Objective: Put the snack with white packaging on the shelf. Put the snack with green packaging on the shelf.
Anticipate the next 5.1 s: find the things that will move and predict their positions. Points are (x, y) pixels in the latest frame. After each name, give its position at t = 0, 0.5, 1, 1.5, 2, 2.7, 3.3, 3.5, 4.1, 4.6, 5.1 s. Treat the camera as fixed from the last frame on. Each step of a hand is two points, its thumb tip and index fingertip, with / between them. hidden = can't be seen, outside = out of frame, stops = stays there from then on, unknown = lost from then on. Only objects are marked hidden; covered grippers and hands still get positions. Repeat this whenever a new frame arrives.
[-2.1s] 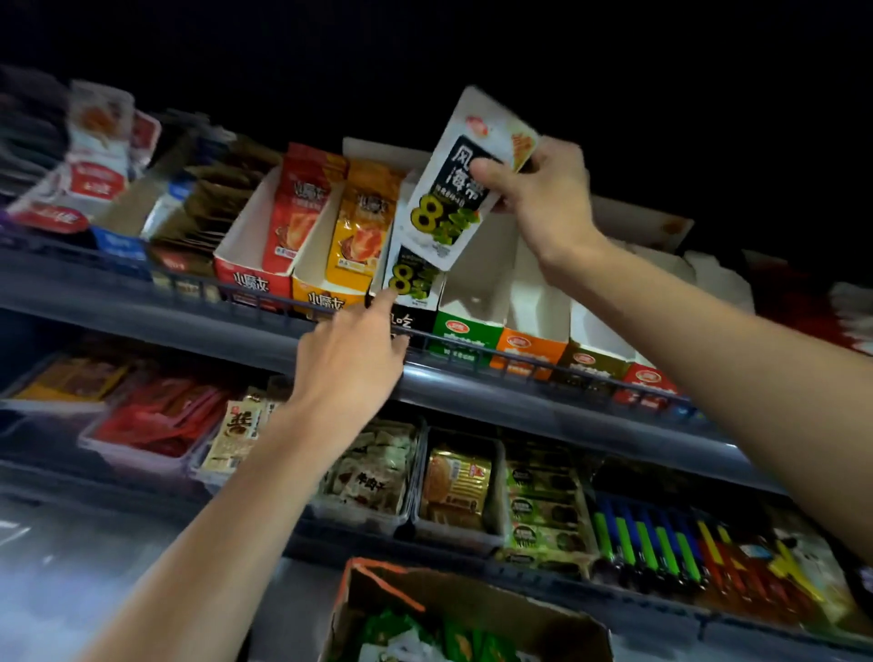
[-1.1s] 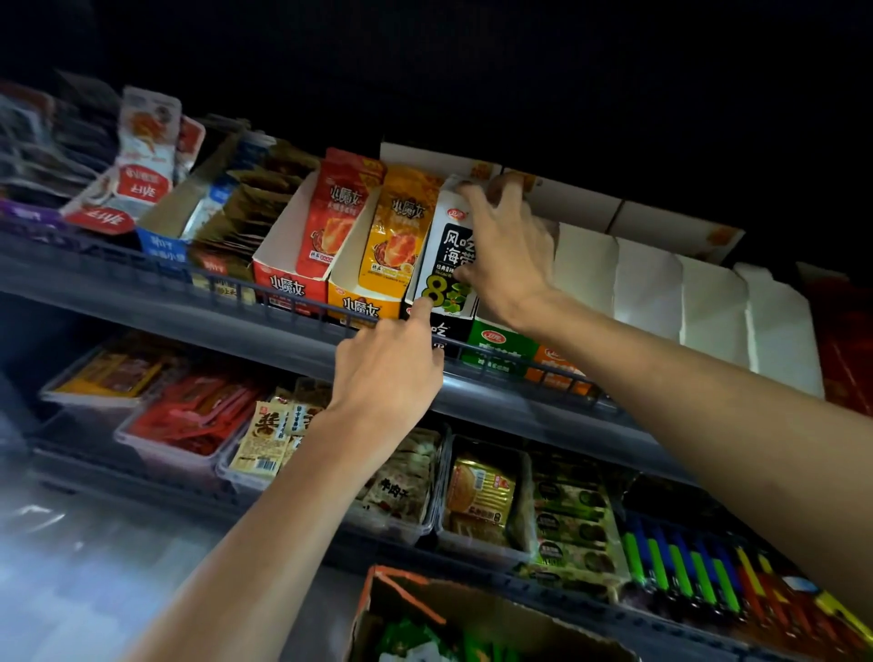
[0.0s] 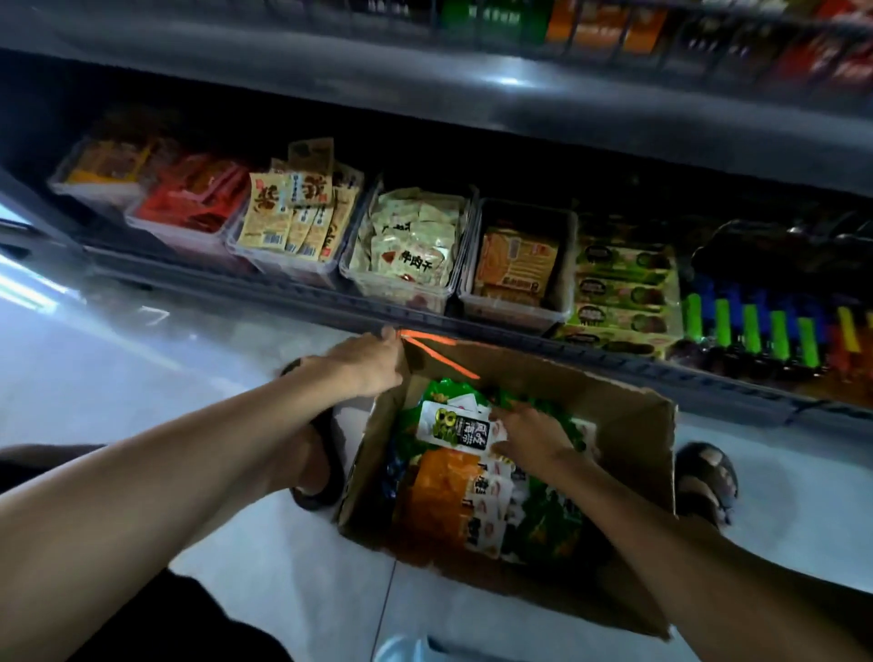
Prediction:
white seaweed snack packet: (458, 429) (451, 420) (499, 394) (564, 174) outside outside outside outside outside stops
left hand: (402, 376)/(390, 333) (379, 387)/(393, 325) (410, 361)/(422, 316) (523, 223)/(514, 229) outside outside outside outside (505, 214)/(516, 174) (396, 376)/(389, 346) (384, 379)/(384, 358)
right hand: (489, 447)/(489, 414) (491, 436)/(479, 409) (523, 396)/(514, 378) (647, 151)/(659, 103) outside outside outside outside (555, 297)/(539, 277) (505, 457)/(502, 439) (457, 423)/(447, 392)

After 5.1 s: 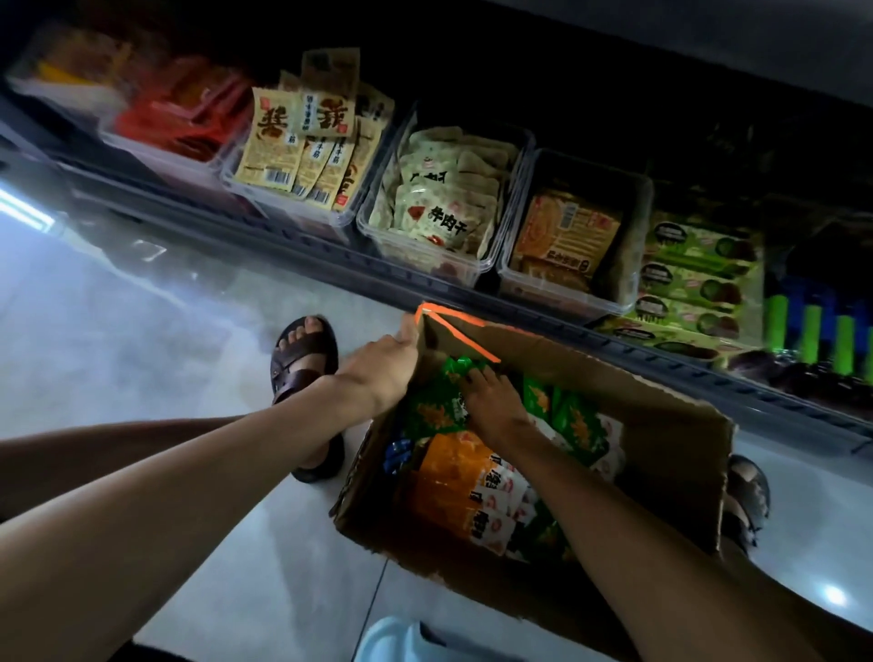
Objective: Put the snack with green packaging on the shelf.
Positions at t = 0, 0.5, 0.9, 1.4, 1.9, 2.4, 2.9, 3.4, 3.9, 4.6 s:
bunch of green konjac snack packets: (447, 404) (460, 393) (586, 453) hidden hidden hidden hidden hidden hidden hidden
left hand: (400, 360)/(401, 334) (392, 372)/(412, 308) (427, 333)/(441, 286) (699, 435)/(672, 399) outside/(846, 355) (823, 321)/(794, 307) (850, 319)/(808, 276) (769, 308)/(748, 305) outside unknown
right hand: (473, 410)/(465, 374) (494, 402)/(492, 393) (591, 412)/(582, 361) (842, 354)/(835, 284) outside outside outside outside outside unknown

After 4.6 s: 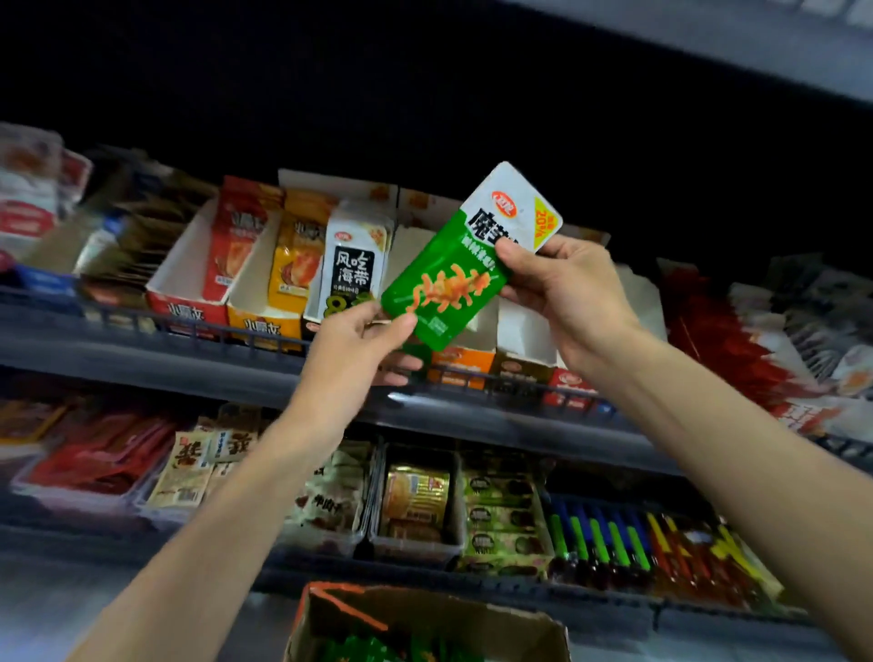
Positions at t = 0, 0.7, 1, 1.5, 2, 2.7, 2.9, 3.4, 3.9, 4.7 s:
bunch of green konjac snack packets: (469, 259) (429, 241) (419, 268) stops
bunch of green konjac snack packets: outside outside outside outside outside outside outside outside outside (448, 587)
left hand: (412, 318)/(414, 314) (408, 329)/(390, 315) (405, 328)/(389, 316) (403, 327)/(389, 315) (401, 331)/(392, 316) (411, 500)/(414, 489) (368, 586)/(368, 568) (282, 650)/(310, 574) (280, 651)/(308, 571) (395, 579)/(391, 554)
right hand: (496, 251)/(493, 247) (432, 230)/(439, 219) (433, 253)/(434, 229) (443, 243)/(439, 208) (431, 264)/(423, 252) (465, 521)/(449, 520) outside outside outside/(374, 645) (471, 593)/(460, 566)

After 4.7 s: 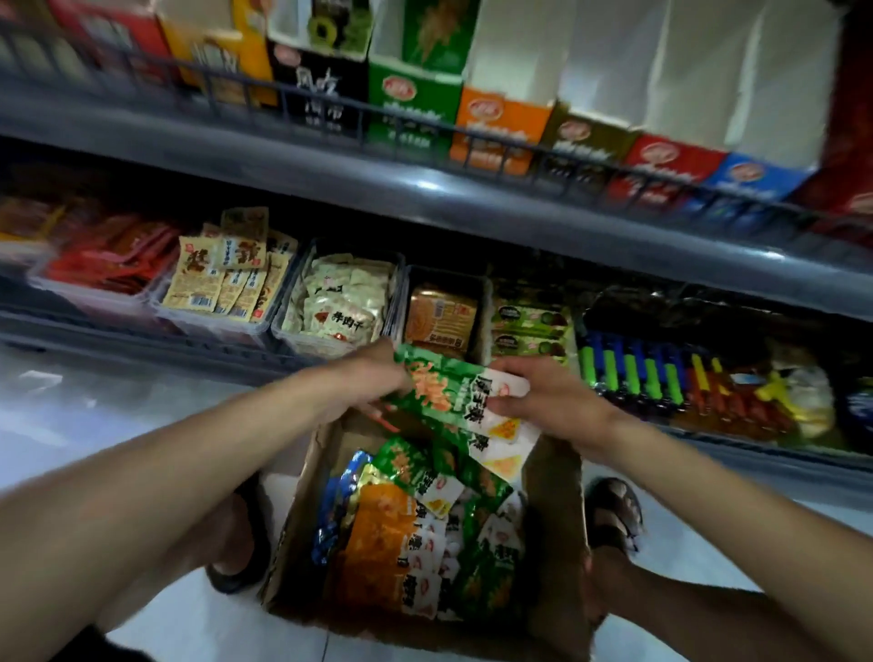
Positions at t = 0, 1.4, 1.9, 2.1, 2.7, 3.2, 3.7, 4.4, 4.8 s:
bunch of green konjac snack packets: (464, 397) (512, 372) (506, 343) (508, 344) (521, 337) (535, 315) (522, 297) (521, 126) outside
left hand: (409, 386)/(407, 365) (509, 374)/(524, 398) (504, 373)/(519, 379) (506, 387)/(517, 384) (506, 385)/(496, 383) (514, 356)/(506, 373) (514, 347)/(514, 352) (506, 183)/(516, 190) (399, 67)/(386, 21)
right hand: (488, 403)/(478, 379) (529, 318)/(544, 296) (550, 317)/(549, 278) (550, 313)/(564, 274) (544, 282)/(552, 245) (557, 254)/(567, 252) (558, 250)/(577, 221) (559, 81)/(559, 68) outside

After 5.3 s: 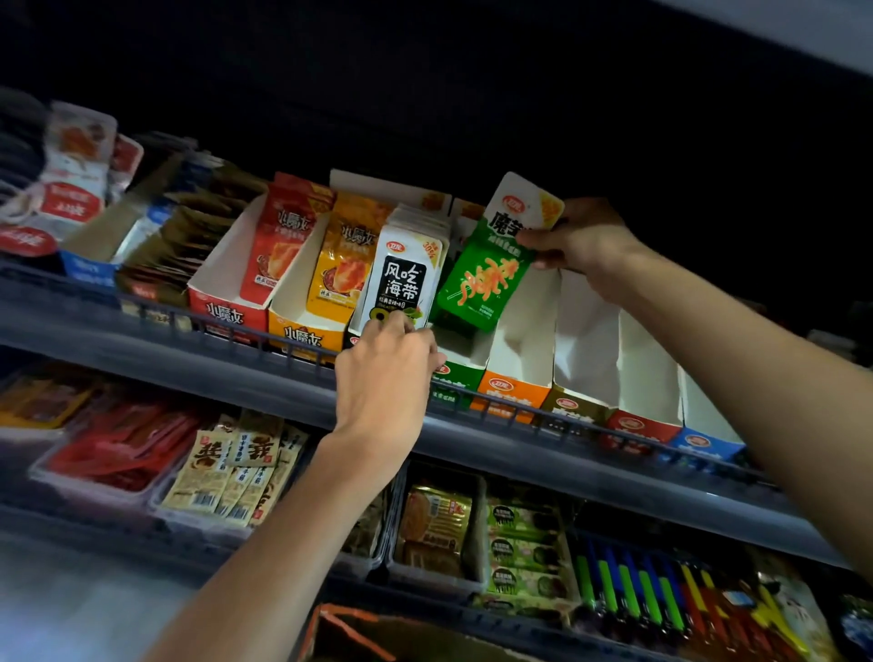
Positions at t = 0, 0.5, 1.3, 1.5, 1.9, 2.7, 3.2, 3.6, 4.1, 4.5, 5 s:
bunch of green konjac snack packets: (496, 252) (468, 284) (459, 283) (461, 283) (465, 283) (527, 383) stops
left hand: (444, 347)/(425, 345) (444, 349)/(425, 344) (443, 348)/(427, 342) (444, 349)/(427, 344) (447, 354)/(434, 342) outside/(396, 645) outside/(320, 615) outside/(322, 613) outside/(323, 612) outside/(321, 613) outside/(324, 610)
right hand: (518, 241)/(521, 223) (484, 266)/(486, 244) (492, 260)/(495, 201) (492, 264)/(494, 209) (495, 270)/(497, 215) outside outside outside outside outside outside

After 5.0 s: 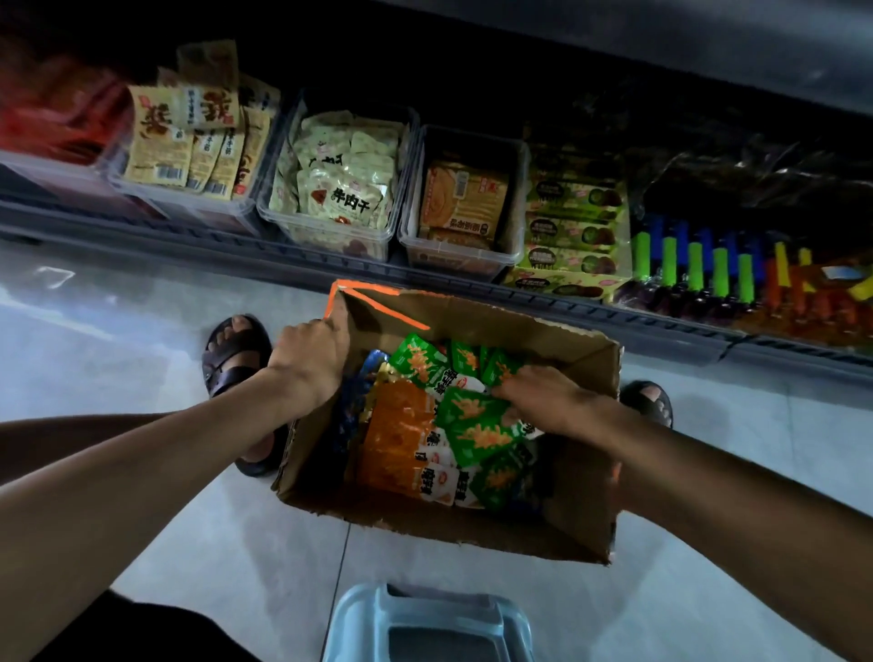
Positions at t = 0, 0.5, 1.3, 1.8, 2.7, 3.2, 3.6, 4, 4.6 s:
bunch of green konjac snack packets: (484, 420) (551, 335) (597, 196) (598, 188) (591, 173) (595, 173) (602, 153) outside hidden
left hand: (320, 350)/(336, 283) (534, 315)/(529, 286) (540, 264)/(524, 260) (593, 254)/(614, 256) (596, 243)/(598, 241) (606, 218)/(614, 237) (600, 227)/(600, 231) (600, 98)/(611, 122) outside
right hand: (505, 417)/(499, 403) (560, 319)/(563, 299) (657, 170)/(647, 143) (645, 119)/(636, 134) (693, 61)/(646, 25) (686, 57)/(648, 57) (685, 49)/(661, 52) outside unknown

